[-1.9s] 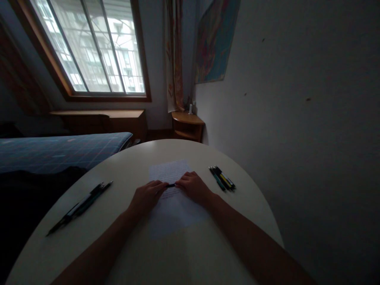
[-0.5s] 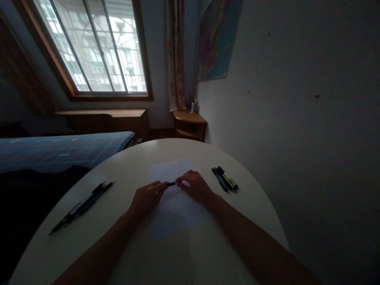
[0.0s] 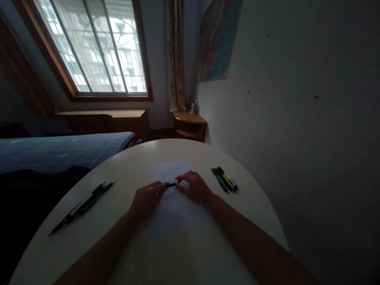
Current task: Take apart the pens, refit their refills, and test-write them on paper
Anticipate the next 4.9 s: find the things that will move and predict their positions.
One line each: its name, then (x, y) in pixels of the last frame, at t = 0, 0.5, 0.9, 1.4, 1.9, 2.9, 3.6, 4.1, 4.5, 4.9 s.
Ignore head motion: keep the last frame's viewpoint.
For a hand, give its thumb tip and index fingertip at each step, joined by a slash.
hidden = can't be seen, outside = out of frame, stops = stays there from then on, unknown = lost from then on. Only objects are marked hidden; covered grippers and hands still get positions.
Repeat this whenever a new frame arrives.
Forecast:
small metal pen tip cone: (178, 184) (177, 184) (177, 184) (177, 184) (179, 182) (181, 178) (187, 176) hidden hidden hidden
right hand: (177, 187)/(175, 181) (177, 186)/(176, 183) (177, 186)/(176, 184) (176, 186)/(175, 181) (177, 186)/(175, 184) (182, 180)/(181, 177) (188, 178)/(186, 178) (185, 177)/(182, 173) (175, 184)/(174, 183) (173, 188)/(173, 187)

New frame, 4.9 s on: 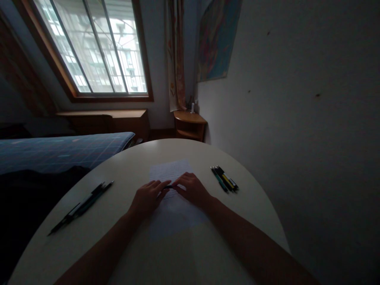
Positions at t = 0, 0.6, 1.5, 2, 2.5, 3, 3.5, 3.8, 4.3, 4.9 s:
blue pen barrel with black grip: (166, 187) (162, 186) (158, 186) (158, 187) (158, 187) (159, 188) (159, 188) (155, 184) stops
thin pen refill: hidden hidden (169, 182) (169, 183) (170, 183) (171, 185) (173, 184) (176, 178) stops
left hand: (167, 190)/(171, 182) (167, 189)/(173, 184) (164, 187)/(167, 183) (164, 187)/(167, 184) (165, 188)/(167, 184) (166, 189)/(170, 185) (166, 189)/(169, 184) (160, 184)/(161, 179) (158, 184)/(160, 178) (164, 188)/(169, 184)
right hand: (173, 188)/(173, 187) (175, 186)/(174, 184) (187, 176)/(185, 172) (187, 182)/(186, 181) (187, 182)/(186, 182) (176, 188)/(175, 184) (179, 184)/(178, 183) (186, 177)/(186, 178) (189, 182)/(190, 183) (178, 189)/(180, 186)

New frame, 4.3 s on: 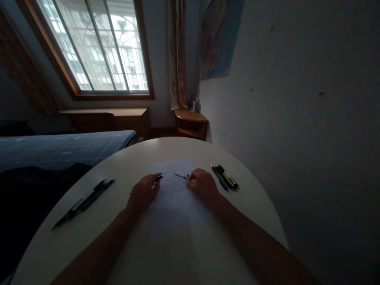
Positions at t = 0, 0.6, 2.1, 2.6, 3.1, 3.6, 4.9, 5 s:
blue pen barrel with black grip: (156, 180) (156, 182) (153, 174) (154, 175) (156, 176) (160, 179) (167, 181) (167, 181)
left hand: (159, 181)/(161, 175) (165, 185)/(169, 181) (159, 181)/(166, 179) (160, 181)/(166, 180) (163, 182)/(168, 180) (166, 184)/(171, 180) (160, 181)/(163, 179) (158, 181)/(162, 179)
right hand: (190, 180)/(191, 181) (178, 186)/(180, 184) (177, 186)/(177, 186) (184, 181)/(185, 182) (184, 182)/(185, 181) (172, 188)/(172, 184) (179, 184)/(178, 182) (179, 185)/(178, 182)

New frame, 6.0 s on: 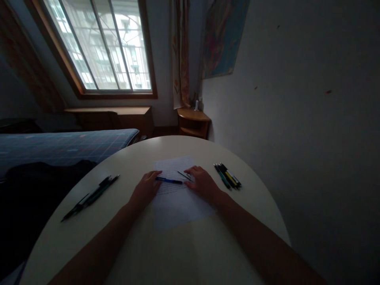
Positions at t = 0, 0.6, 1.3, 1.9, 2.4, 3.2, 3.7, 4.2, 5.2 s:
blue pen barrel with black grip: (169, 180) (169, 180) (169, 179) (170, 180) (169, 181) (169, 179) (170, 179) (171, 177) (164, 173)
left hand: (159, 181)/(162, 172) (158, 182)/(154, 172) (162, 181)/(165, 174) (164, 181)/(168, 177) (163, 181)/(168, 180) (162, 181)/(166, 179) (164, 181)/(167, 179) (166, 182)/(171, 177) (162, 178)/(164, 174)
right hand: (186, 183)/(184, 172) (186, 184)/(190, 169) (186, 183)/(190, 168) (184, 180)/(180, 181) (185, 179)/(181, 177) (186, 179)/(181, 168) (185, 180)/(179, 169) (184, 174)/(182, 166) (187, 178)/(185, 176)

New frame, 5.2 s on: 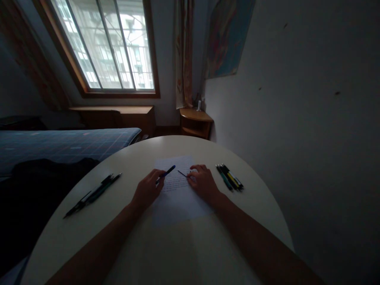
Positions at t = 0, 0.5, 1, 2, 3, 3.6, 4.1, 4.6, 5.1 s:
right hand: (189, 179)/(187, 177) (188, 179)/(188, 179) (190, 172)/(189, 172) (191, 171)/(187, 169) (185, 175)/(183, 175) stops

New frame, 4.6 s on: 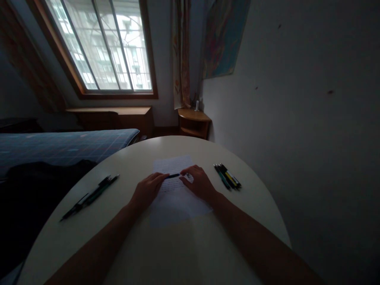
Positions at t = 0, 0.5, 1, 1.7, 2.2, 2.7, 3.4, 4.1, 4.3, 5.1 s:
right hand: (181, 178)/(181, 175) (184, 177)/(182, 173) (188, 177)/(190, 175) (186, 172)/(186, 172) (185, 172)/(185, 172) (185, 173)/(184, 173) (183, 174)/(183, 174) (183, 176)/(181, 174) (182, 177)/(181, 176) (189, 174)/(186, 170)

